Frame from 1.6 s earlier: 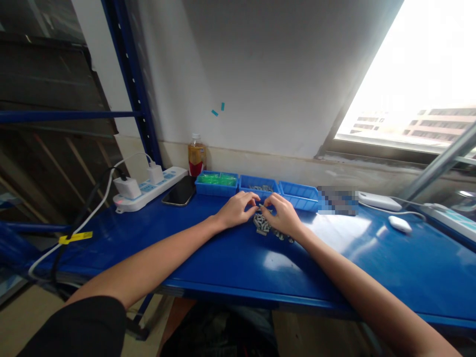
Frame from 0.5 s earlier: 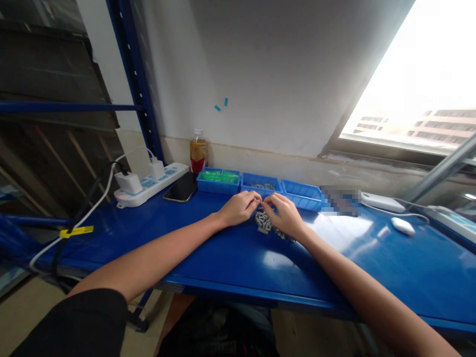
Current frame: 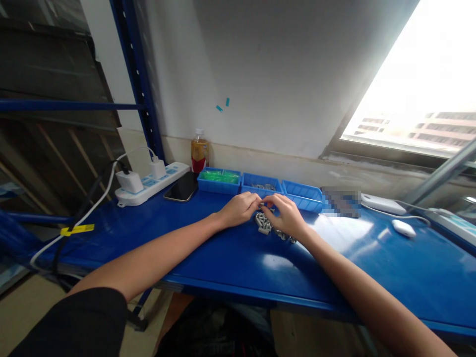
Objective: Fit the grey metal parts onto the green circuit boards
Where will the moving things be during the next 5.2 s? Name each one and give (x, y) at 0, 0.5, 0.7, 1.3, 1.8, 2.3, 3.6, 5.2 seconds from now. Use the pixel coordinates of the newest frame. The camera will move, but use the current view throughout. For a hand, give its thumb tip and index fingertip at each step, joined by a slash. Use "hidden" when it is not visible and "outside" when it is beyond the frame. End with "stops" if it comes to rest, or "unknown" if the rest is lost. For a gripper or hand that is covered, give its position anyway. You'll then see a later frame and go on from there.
left hand: (261, 201)/(262, 207) (255, 215)/(256, 216) (254, 215)/(255, 216) (254, 202)/(253, 203) (260, 202)/(261, 207) (258, 205)/(257, 209) (249, 203)/(256, 202) (257, 210)/(259, 211)
right hand: (264, 208)/(262, 203) (289, 192)/(294, 189) (278, 196)/(281, 192) (261, 209)/(264, 205) (265, 207)/(264, 210) (261, 208)/(261, 212) (223, 305)/(206, 298) outside/(198, 354)

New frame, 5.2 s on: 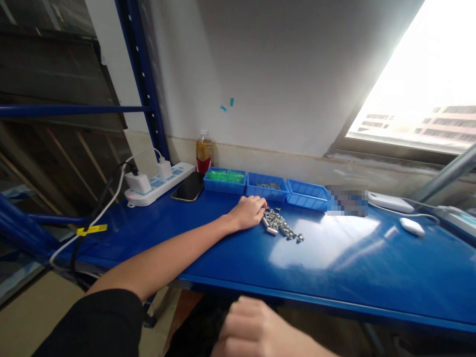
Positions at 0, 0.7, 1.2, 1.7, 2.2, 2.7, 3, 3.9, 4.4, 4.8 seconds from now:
small grey metal part: hidden (269, 194) (267, 196) (270, 197) (279, 189) (280, 191) (270, 199) stops
left hand: (264, 210)/(266, 211) (269, 198)/(269, 195) (267, 198)/(265, 205) (269, 202)/(268, 200) (269, 200)/(270, 206) (268, 215)/(267, 214) (268, 203)/(267, 202) (268, 204)/(269, 201) (266, 197)/(266, 206) (267, 201)/(265, 199)
right hand: outside/(214, 349) (270, 194)/(267, 203) (269, 203)/(265, 198) (271, 195)/(268, 205) (282, 192)/(280, 191) (282, 195)/(279, 194) (274, 199)/(275, 208) (272, 197)/(276, 211) (271, 202)/(269, 200) (270, 199)/(268, 197)

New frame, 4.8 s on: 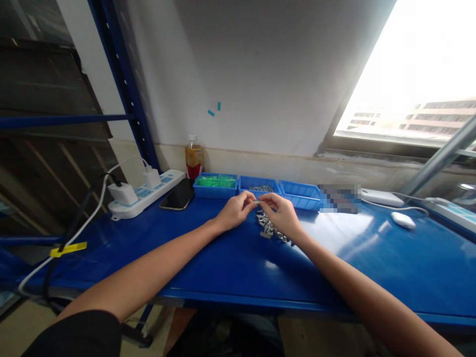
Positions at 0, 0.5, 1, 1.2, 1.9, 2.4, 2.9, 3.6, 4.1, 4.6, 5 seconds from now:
small grey metal part: (257, 201) (258, 201) (257, 201) (258, 201) (263, 199) (272, 189) hidden hidden hidden hidden hidden
left hand: (257, 204)/(256, 202) (260, 205)/(260, 208) (259, 203)/(259, 211) (260, 205)/(260, 212) (260, 210)/(260, 202) (256, 215)/(261, 212) (256, 215)/(260, 212) (255, 213)/(258, 213) (256, 207)/(254, 211) (259, 204)/(258, 212) (260, 204)/(259, 212)
right hand: (260, 202)/(258, 200) (263, 202)/(258, 203) (262, 202)/(256, 201) (262, 202)/(257, 203) (269, 197)/(266, 197) (272, 189)/(272, 191) (267, 187)/(270, 194) (273, 187)/(273, 197) (265, 206)/(265, 199) (259, 211)/(259, 208) (260, 209)/(258, 208)

